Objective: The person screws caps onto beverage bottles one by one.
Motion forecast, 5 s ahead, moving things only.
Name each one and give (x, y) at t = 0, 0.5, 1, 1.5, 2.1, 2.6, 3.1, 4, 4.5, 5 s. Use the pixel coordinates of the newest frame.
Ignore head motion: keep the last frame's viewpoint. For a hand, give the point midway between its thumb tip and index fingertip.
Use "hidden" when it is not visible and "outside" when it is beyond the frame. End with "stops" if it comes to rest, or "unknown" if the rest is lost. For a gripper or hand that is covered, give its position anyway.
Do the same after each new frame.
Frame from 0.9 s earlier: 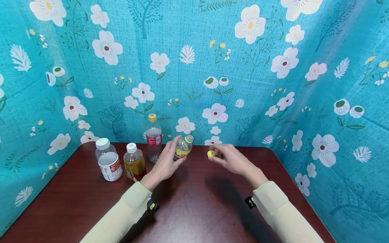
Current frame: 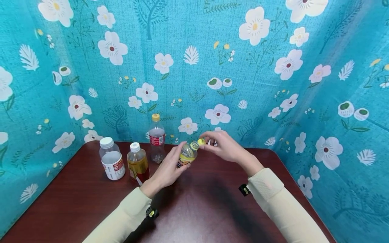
yellow bottle cap: (201, 142) (199, 143) (198, 145) (198, 146) (198, 147) (198, 147) (198, 147) (196, 146) (194, 149) (192, 148)
right hand: (202, 144) (200, 145) (201, 147) (200, 148) (202, 147) (200, 148) (201, 151) (197, 149) (199, 149) (193, 149)

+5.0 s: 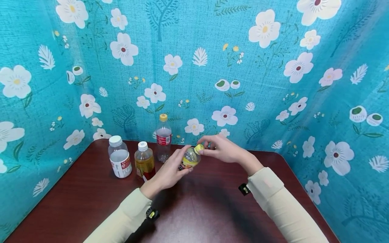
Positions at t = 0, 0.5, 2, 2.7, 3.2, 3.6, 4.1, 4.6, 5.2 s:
right hand: (201, 149) (204, 151) (198, 152) (199, 152) (203, 154) (208, 155) (199, 151) stops

